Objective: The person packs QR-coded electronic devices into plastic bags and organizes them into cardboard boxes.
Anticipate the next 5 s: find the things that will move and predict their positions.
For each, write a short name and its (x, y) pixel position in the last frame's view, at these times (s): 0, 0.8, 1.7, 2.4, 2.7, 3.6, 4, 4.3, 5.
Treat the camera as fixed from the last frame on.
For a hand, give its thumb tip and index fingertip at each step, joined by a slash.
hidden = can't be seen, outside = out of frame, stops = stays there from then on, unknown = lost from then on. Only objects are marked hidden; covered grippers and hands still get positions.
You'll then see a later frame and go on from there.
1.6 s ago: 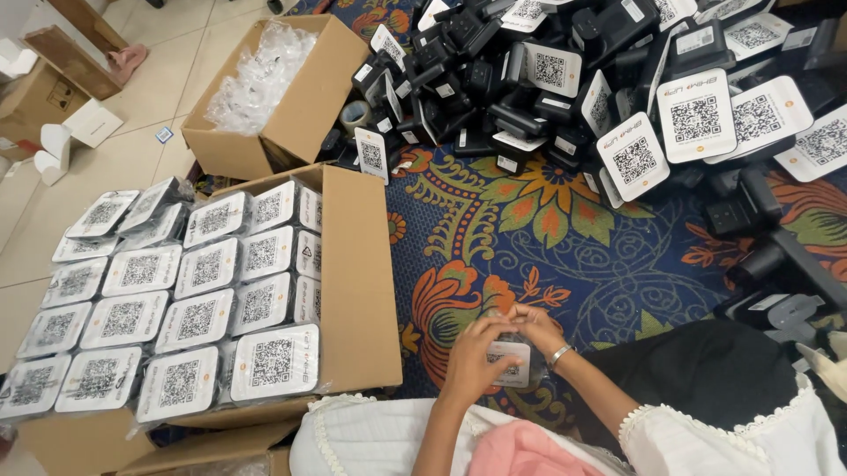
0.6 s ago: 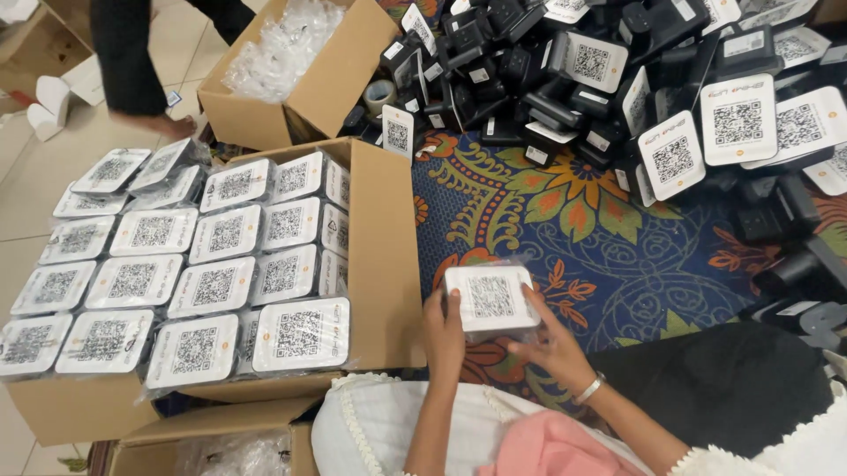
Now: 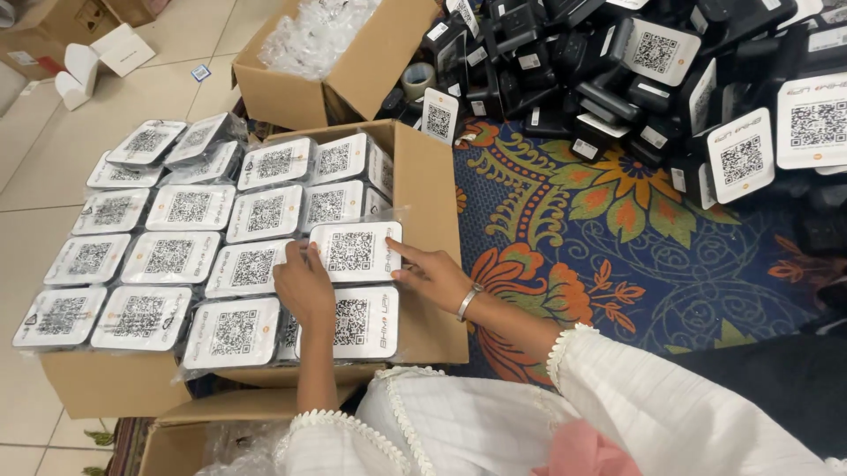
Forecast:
clear plastic bag: hidden hidden hidden outside (347, 404) (545, 315) (550, 327) (561, 362) (596, 371)
left hand: (314, 246)/(308, 249) (310, 257)/(292, 248) outside outside (382, 464)/(372, 455) (458, 309)/(468, 308) (465, 316)/(470, 315) (483, 324)/(486, 322) (492, 333)/(499, 326)
right hand: (396, 275)/(388, 235) (394, 288)/(383, 253) outside outside (429, 407)/(412, 367) (624, 323)/(616, 326) (640, 329)/(603, 325) (609, 377)/(563, 335) (615, 358)/(567, 323)

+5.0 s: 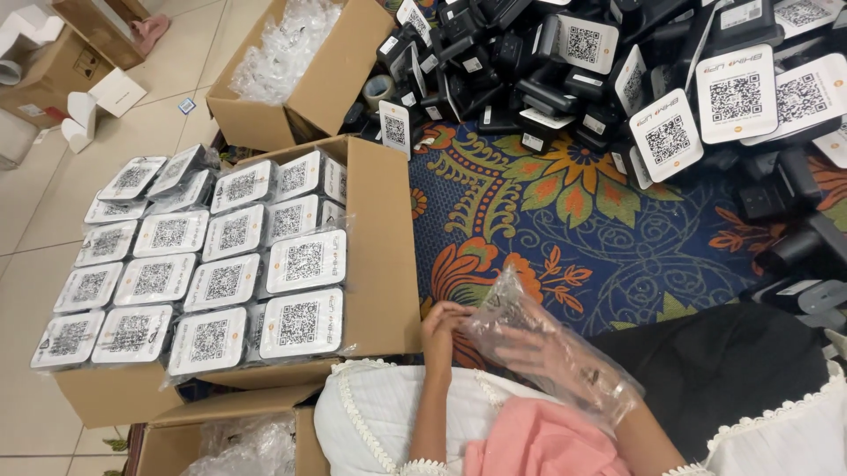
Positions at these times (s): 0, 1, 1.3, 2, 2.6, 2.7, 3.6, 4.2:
clear plastic bag: (549, 346) (515, 318) (516, 294) (496, 265) (493, 266) (494, 266) (472, 297) (490, 287)
black device with white QR face: (666, 136) (666, 136) (666, 136) (666, 136) (635, 132) (628, 154) (597, 265) (587, 290)
left hand: (457, 318)/(462, 311) (446, 301)/(427, 296) (581, 324)/(549, 292) (541, 296)/(543, 273) (545, 290)/(541, 277) (545, 290)/(541, 276) (519, 311)/(517, 305) (517, 278)/(515, 275)
right hand: (554, 332)/(520, 303) (601, 304)/(569, 286) (595, 299)/(571, 278) (598, 244)/(592, 238) (609, 173)/(670, 114) (596, 191)/(658, 140) (593, 296)/(604, 277) (618, 307)/(598, 281)

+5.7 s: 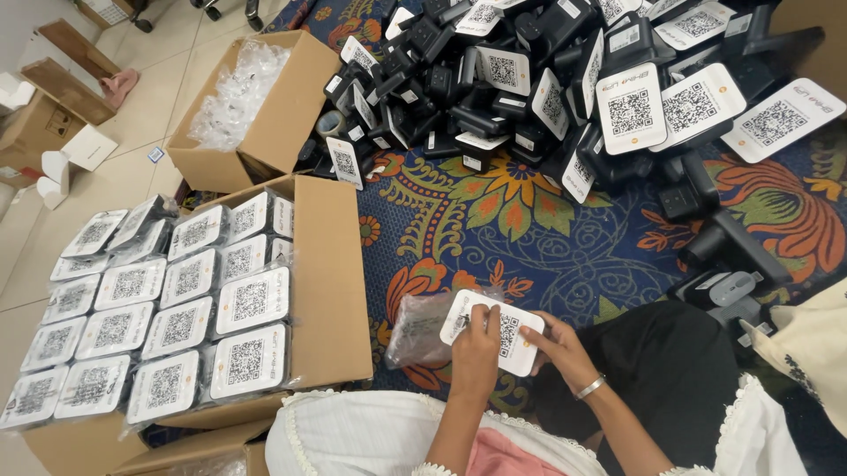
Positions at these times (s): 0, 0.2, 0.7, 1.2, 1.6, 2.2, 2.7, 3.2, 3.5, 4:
clear plastic bag: (437, 331) (434, 318) (483, 335) (480, 324) (485, 348) (491, 332) (484, 317) (486, 317) (490, 331) (496, 338)
black device with white QR face: (494, 332) (481, 325) (474, 330) (466, 344) (486, 365) (490, 354) (490, 354) (490, 354) (490, 354) (496, 358)
left hand: (489, 333)/(492, 307) (509, 343)/(511, 317) (559, 359)/(569, 336) (495, 302)/(494, 285) (441, 311)/(442, 301) (445, 286)/(451, 278) (420, 279)/(402, 257) (454, 303)/(463, 300) (468, 300)/(478, 299) (484, 311)/(475, 297)
right hand: (525, 330)/(516, 321) (519, 333)/(509, 319) (532, 348)/(526, 340) (491, 314)/(496, 319) (486, 306)/(467, 306) (538, 292)/(525, 283) (535, 271)/(539, 249) (512, 315)/(507, 298) (505, 313)/(502, 289) (500, 311)/(494, 291)

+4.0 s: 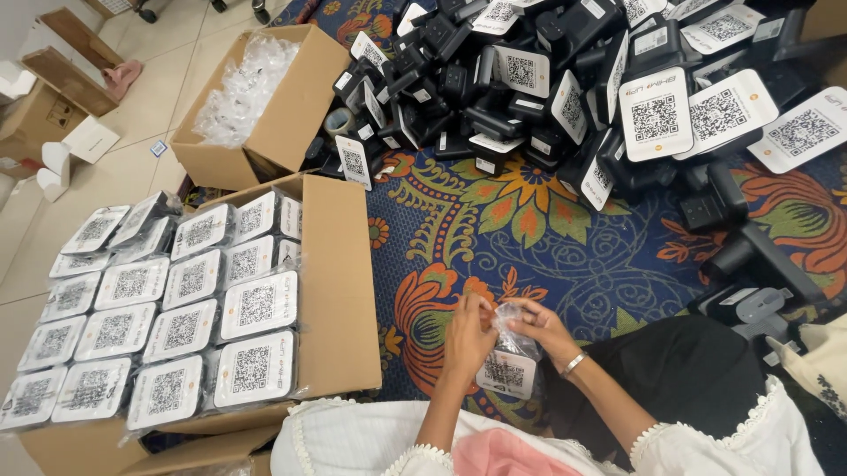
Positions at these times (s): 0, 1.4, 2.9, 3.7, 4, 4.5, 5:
clear plastic bag: (508, 353) (380, 269) (262, 249) hidden hidden (264, 248) (264, 248)
black device with white QR face: (507, 373) (384, 267) (263, 247) hidden hidden (264, 248) (264, 248)
clear plastic bag: hidden hidden hidden hidden hidden outside (428, 309)
left hand: (495, 325)/(486, 310) (342, 274)/(338, 270) (236, 279)/(224, 268) outside outside outside (443, 372)/(445, 342)
right hand: (511, 324)/(505, 303) (416, 295)/(425, 238) (303, 272)/(309, 238) outside outside outside (472, 341)/(471, 319)

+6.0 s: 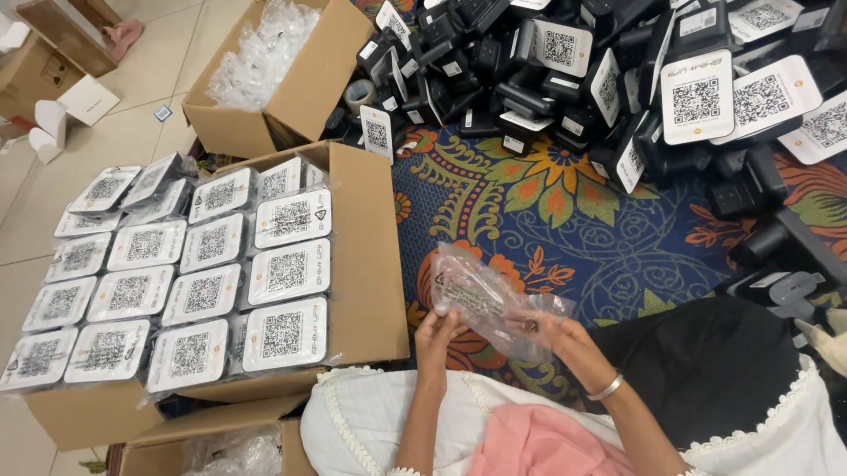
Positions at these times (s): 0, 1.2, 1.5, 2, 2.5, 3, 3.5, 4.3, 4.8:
clear plastic bag: (492, 301) (527, 327) (533, 321) (532, 353) (528, 359) (504, 339) (505, 312) (492, 291) (482, 290)
black device with white QR face: (633, 167) (633, 167) (633, 167) (633, 167) (633, 167) (633, 167) (633, 167) (633, 167) (622, 149)
left hand: (453, 312)/(458, 307) (459, 314)/(462, 324) (433, 309)/(440, 316) (455, 312)/(466, 307) (489, 331)/(484, 319) (431, 307)/(427, 305) (483, 313)/(443, 292) (545, 299)/(538, 285) (544, 290)/(528, 276)
right hand: (543, 321)/(516, 316) (558, 348)/(517, 289) (579, 340)/(544, 279) (547, 356)/(510, 307) (515, 384)/(512, 314) (561, 325)/(536, 302) (585, 301)/(540, 296) (598, 218)/(597, 226) (591, 155)/(631, 184)

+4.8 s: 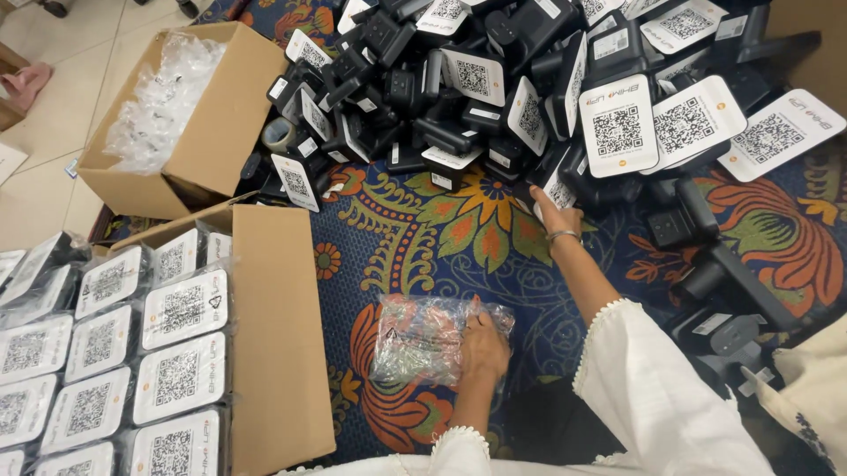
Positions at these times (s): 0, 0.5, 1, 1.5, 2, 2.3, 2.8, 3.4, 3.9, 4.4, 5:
clear plastic bag: (437, 341) (426, 354) (402, 388) (392, 390) (429, 357) (439, 351) (406, 373) (408, 386) (467, 374) (495, 350) (475, 383)
black device with white QR face: (562, 185) (521, 325) (477, 383) (484, 383) (507, 347) (500, 354) (496, 367) (480, 372) (469, 372) (464, 388) (480, 429)
left hand: (501, 336)/(483, 320) (480, 348)/(465, 321) (437, 397)/(426, 370) (425, 390)/(422, 373) (446, 346)/(447, 335) (438, 336)/(436, 330) (463, 357)/(460, 339) (471, 352)/(468, 331) (542, 395)/(549, 361) (515, 380)/(521, 361) (436, 376)/(469, 334)
right hand: (535, 189)/(580, 213) (512, 323)/(533, 323) (504, 370)/(516, 297) (510, 372)/(510, 353) (541, 343)/(521, 345) (530, 349)/(513, 352) (525, 348)/(513, 351) (516, 357)/(504, 363) (509, 369)/(505, 366) (515, 366)/(517, 359) (523, 349)/(489, 336)

